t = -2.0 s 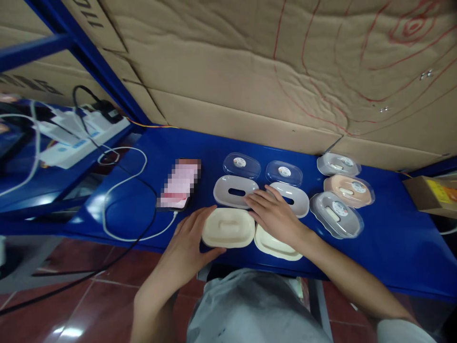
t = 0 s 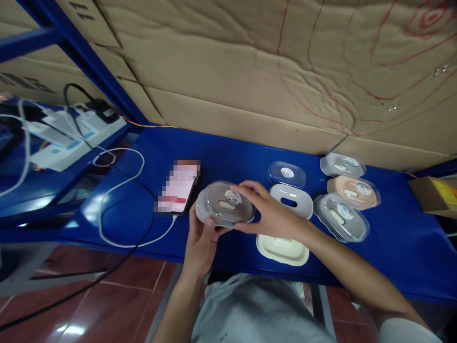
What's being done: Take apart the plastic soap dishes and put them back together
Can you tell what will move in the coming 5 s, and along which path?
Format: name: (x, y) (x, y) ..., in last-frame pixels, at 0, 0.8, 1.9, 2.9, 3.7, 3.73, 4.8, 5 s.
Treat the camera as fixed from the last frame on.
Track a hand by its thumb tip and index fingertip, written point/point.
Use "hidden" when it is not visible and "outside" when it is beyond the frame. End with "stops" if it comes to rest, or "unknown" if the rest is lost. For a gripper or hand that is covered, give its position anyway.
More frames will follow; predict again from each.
grey slotted soap dish tray: (224, 207) (306, 244) (355, 228) stops
clear soap dish lid: (226, 202) (309, 241) (356, 225) stops
cream soap dish base: (282, 248) (282, 248) (274, 236) (254, 215) hidden hidden hidden hidden
grey slotted soap dish tray: (291, 201) (291, 201) (288, 196) (252, 211) (251, 218) (252, 218) (250, 221) (251, 223)
clear soap dish lid: (286, 174) (286, 174) (286, 174) (287, 168) (259, 218) (260, 218) (257, 223) (257, 223)
left hand: (212, 215)/(205, 196) (279, 277)/(277, 235) (265, 253)/(255, 215) (235, 217)/(232, 202) (247, 232)/(234, 207) (247, 234)/(234, 207) (226, 228)/(231, 209) (227, 233)/(235, 217)
right hand: (237, 225)/(229, 187) (304, 264)/(317, 226) (297, 218)/(291, 207) (286, 186)/(284, 167) (250, 242)/(261, 202) (251, 242)/(262, 202) (253, 247)/(260, 208) (256, 244)/(265, 210)

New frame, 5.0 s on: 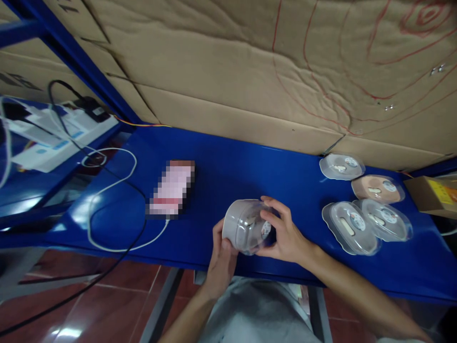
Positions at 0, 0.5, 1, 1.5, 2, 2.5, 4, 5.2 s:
grey slotted soap dish tray: (351, 229) (351, 229) (351, 229) (351, 229) (351, 229) (351, 229) (351, 229) (314, 172)
clear soap dish lid: (352, 225) (352, 225) (352, 225) (352, 225) (352, 225) (352, 225) (352, 225) (315, 169)
grey slotted soap dish tray: (246, 226) (250, 228) (247, 225) (250, 223) (248, 223) (250, 215) (265, 210) (230, 148)
clear soap dish lid: (251, 227) (255, 229) (253, 227) (255, 224) (253, 224) (253, 213) (267, 206) (232, 144)
grey slotted soap dish tray: (384, 222) (384, 222) (384, 222) (384, 222) (384, 222) (384, 222) (385, 222) (267, 160)
clear soap dish lid: (386, 218) (386, 218) (386, 218) (386, 218) (386, 218) (386, 218) (387, 218) (269, 156)
left hand: (221, 236)/(231, 219) (227, 242)/(232, 226) (222, 234)/(230, 216) (227, 233)/(232, 216) (223, 229)/(230, 213) (242, 237)/(238, 210) (276, 260)/(291, 238) (256, 173)/(253, 150)
right hand: (251, 247)/(260, 213) (251, 258)/(261, 212) (250, 253)/(263, 212) (250, 251)/(257, 208) (249, 250)/(256, 207) (247, 238)/(259, 193) (356, 223)/(362, 198) (317, 184)/(316, 173)

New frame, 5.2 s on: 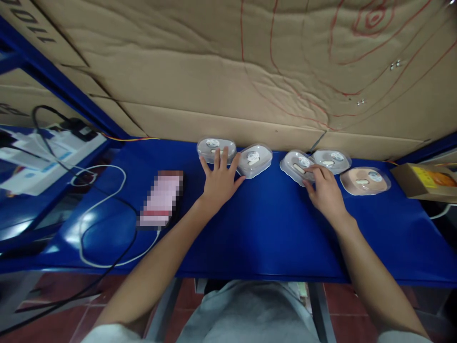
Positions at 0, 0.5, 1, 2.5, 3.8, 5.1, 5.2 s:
grey slotted soap dish tray: (299, 169) (303, 165) (298, 162) (228, 156) stops
clear soap dish lid: (300, 166) (304, 161) (298, 157) (228, 152) stops
grey slotted soap dish tray: (216, 153) (220, 157) (238, 169) (238, 189) (233, 217) (225, 219) (229, 211)
clear soap dish lid: (216, 150) (220, 153) (238, 165) (238, 185) (233, 213) (224, 180) (224, 180)
grey slotted soap dish tray: (254, 162) (254, 166) (268, 194) (279, 180) stops
clear soap dish lid: (255, 158) (255, 162) (269, 191) (280, 176) stops
left hand: (244, 175)/(239, 153) (251, 180)/(239, 161) (256, 208)/(260, 186) (259, 200)/(265, 185) (231, 230)/(235, 194) (220, 244)/(199, 207) (212, 249)/(198, 210)
right hand: (305, 180)/(303, 170) (313, 175)/(310, 165) (304, 176)/(303, 160) (292, 158)/(287, 145) (249, 245)/(241, 212) (231, 236)/(223, 215) (232, 229)/(226, 208)

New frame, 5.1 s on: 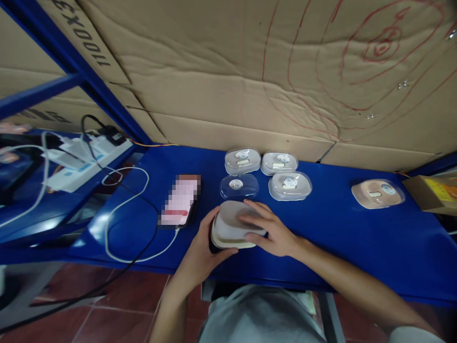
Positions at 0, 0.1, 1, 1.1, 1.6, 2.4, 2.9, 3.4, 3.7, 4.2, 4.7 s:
cream soap dish base: (234, 242) (232, 239) (219, 252) (217, 251) (217, 251) (217, 251) (217, 251) (217, 251) (217, 251) (217, 249) (220, 245)
grey slotted soap dish tray: (239, 222) (243, 214) (232, 212) stops
cream soap dish base: hidden hidden hidden hidden (289, 223) (291, 237) (294, 248) (285, 265) (279, 271) (286, 269) (274, 313)
grey slotted soap dish tray: (290, 188) (290, 188) (290, 188) (289, 187) (288, 221) (283, 219) (285, 224) (289, 218) (289, 224) stops
clear soap dish lid: (291, 184) (291, 184) (291, 184) (290, 183) (291, 195) (287, 190) stops
left hand: (234, 246)/(216, 210) (226, 251)/(215, 212) (199, 269)/(219, 242) (211, 272)/(230, 243) (287, 262)/(293, 236) (279, 254)/(281, 239) (279, 253)/(281, 238) (285, 275)/(285, 268) (275, 272)/(286, 271) (248, 271)/(263, 259) (216, 274)/(211, 233)
right hand: (246, 239)/(238, 218) (247, 232)/(241, 212) (266, 210)/(258, 192) (283, 200)/(280, 177) (292, 210)/(289, 191) (286, 233)/(274, 216) (283, 232)/(273, 218) (288, 228)/(280, 211) (282, 262)/(281, 252) (278, 274)/(286, 267) (248, 228)/(236, 223)

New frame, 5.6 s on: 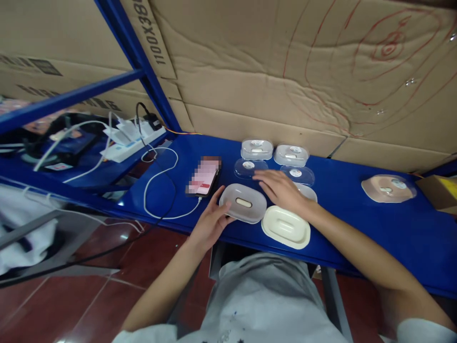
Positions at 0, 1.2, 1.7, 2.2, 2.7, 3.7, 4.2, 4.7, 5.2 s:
grey slotted soap dish tray: (243, 203) (243, 198) (243, 203) (243, 203) (325, 163) (331, 173) stops
clear soap dish lid: (251, 169) (246, 195) (245, 199) (245, 200) (326, 160) (332, 170) stops
cream soap dish base: (286, 227) (286, 227) (286, 227) (286, 227) (286, 227) (270, 214) (277, 202) (278, 205) (277, 213)
grey slotted soap dish tray: (303, 195) (303, 195) (303, 195) (303, 195) (303, 195) (290, 193) (269, 198) (272, 206) (274, 212)
left hand: (230, 201)/(224, 184) (226, 203)/(228, 184) (228, 214)/(228, 188) (226, 216)/(226, 189) (253, 227)/(255, 203) (258, 230)/(251, 219) (261, 218)/(245, 208) (259, 214)/(258, 192) (259, 210)/(259, 194)
right hand: (261, 185)/(250, 179) (247, 218)/(248, 185) (249, 228)/(249, 190) (250, 225)/(245, 190) (316, 172)/(333, 149) (290, 209)/(284, 185) (267, 224)/(263, 187) (268, 233)/(264, 194) (293, 190)/(292, 173)

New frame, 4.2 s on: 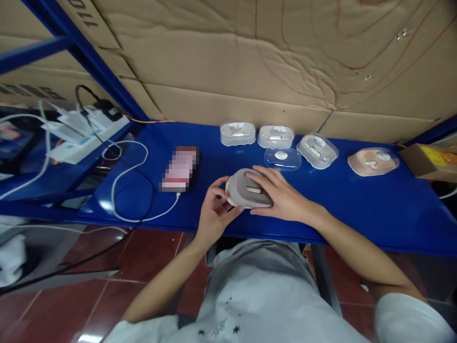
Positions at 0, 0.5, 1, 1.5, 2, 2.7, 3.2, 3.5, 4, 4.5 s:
cream soap dish base: (251, 193) (254, 198) (255, 204) (251, 205) hidden hidden hidden hidden hidden hidden
grey slotted soap dish tray: (249, 188) (252, 196) (255, 202) (249, 205) (246, 206) (287, 177) (319, 167) stops
clear soap dish lid: (283, 158) (283, 158) (284, 160) (267, 175) (248, 201) (288, 173) (320, 164) stops
grey soap dish tray with base: (276, 137) (276, 137) (276, 137) (276, 137) (276, 137) (276, 137) (276, 137) (275, 139) (260, 207) (261, 207)
clear soap dish lid: (276, 134) (276, 134) (276, 134) (276, 134) (276, 134) (276, 134) (276, 134) (275, 135) (262, 200) (273, 157)
left hand: (244, 208)/(227, 200) (240, 205)/(240, 181) (241, 200)/(243, 183) (231, 191)/(241, 184) (226, 189)/(237, 183) (234, 196)/(238, 179) (240, 202)/(248, 195) (240, 202)/(248, 194) (258, 222)/(244, 183) (253, 224)/(245, 188)
right hand: (253, 213)/(245, 175) (254, 222)/(246, 183) (279, 175)/(278, 156) (271, 197)/(269, 162) (258, 225)/(249, 191) (288, 188)/(293, 163) (293, 166)/(301, 139) (274, 151)/(272, 128) (266, 215)/(255, 187) (271, 170)/(269, 155)

